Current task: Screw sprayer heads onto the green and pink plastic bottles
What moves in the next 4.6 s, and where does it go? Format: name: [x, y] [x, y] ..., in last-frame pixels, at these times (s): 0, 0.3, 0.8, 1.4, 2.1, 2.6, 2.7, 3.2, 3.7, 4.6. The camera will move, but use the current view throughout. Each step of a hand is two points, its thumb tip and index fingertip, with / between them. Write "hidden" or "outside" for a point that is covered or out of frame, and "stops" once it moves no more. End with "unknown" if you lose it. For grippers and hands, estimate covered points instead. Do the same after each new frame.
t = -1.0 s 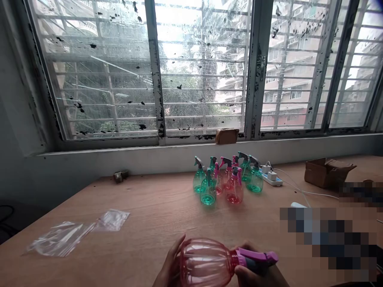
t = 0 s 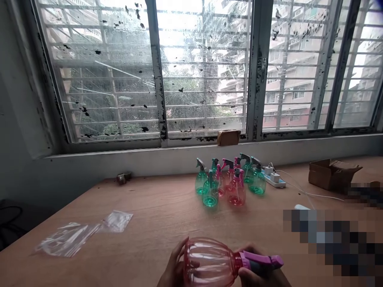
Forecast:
left hand: [185, 275]/[186, 238] outside/[189, 241] outside/[188, 239] outside/[189, 236] outside/[186, 239] outside/[186, 237] [189, 284]/[186, 239] [185, 279]/[186, 239] outside/[189, 242] outside/[191, 241]

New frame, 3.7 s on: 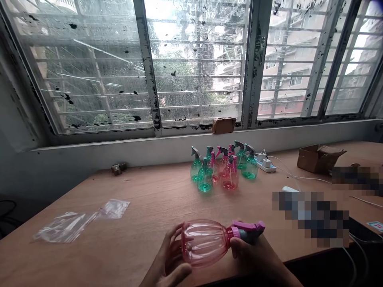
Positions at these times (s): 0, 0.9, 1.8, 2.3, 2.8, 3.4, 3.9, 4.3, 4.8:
left hand: [188, 267]/[183, 225] [193, 270]/[184, 224] [190, 268]/[184, 225] [189, 268]/[183, 222] [185, 261]/[183, 224] [193, 273]/[184, 225] [190, 269]/[183, 225] [190, 264]/[181, 222] [194, 274]/[182, 225]
right hand: [228, 238]/[230, 240] [230, 241]/[232, 250] [228, 240]/[232, 241] [227, 243]/[230, 241] [227, 242]/[229, 238] [228, 240]/[231, 238] [227, 245]/[230, 240] [226, 248]/[230, 240] [227, 244]/[231, 242]

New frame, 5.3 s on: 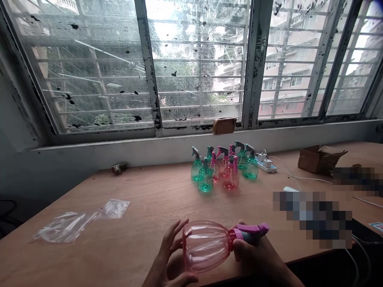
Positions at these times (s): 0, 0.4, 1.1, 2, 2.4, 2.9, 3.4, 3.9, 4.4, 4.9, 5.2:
left hand: [194, 273]/[181, 224] [194, 271]/[183, 225] [187, 265]/[181, 226] [195, 272]/[184, 223] [186, 267]/[181, 224] [190, 283]/[184, 226] outside/[179, 224] [190, 282]/[182, 226] [196, 277]/[186, 229] [185, 264]/[186, 223] [193, 273]/[184, 224]

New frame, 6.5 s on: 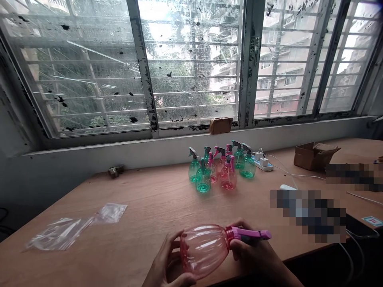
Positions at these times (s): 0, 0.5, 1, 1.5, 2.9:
left hand: [190, 276]/[184, 233] [189, 275]/[182, 227] [186, 270]/[184, 229] [180, 263]/[179, 226] [190, 275]/[180, 224]
right hand: [227, 240]/[230, 233] [227, 243]/[229, 240] stops

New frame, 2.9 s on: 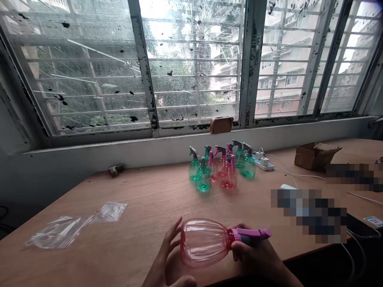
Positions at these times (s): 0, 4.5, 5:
pink spray bottle with pink and grey sprayer head: [212, 242] [243, 176] [243, 176]

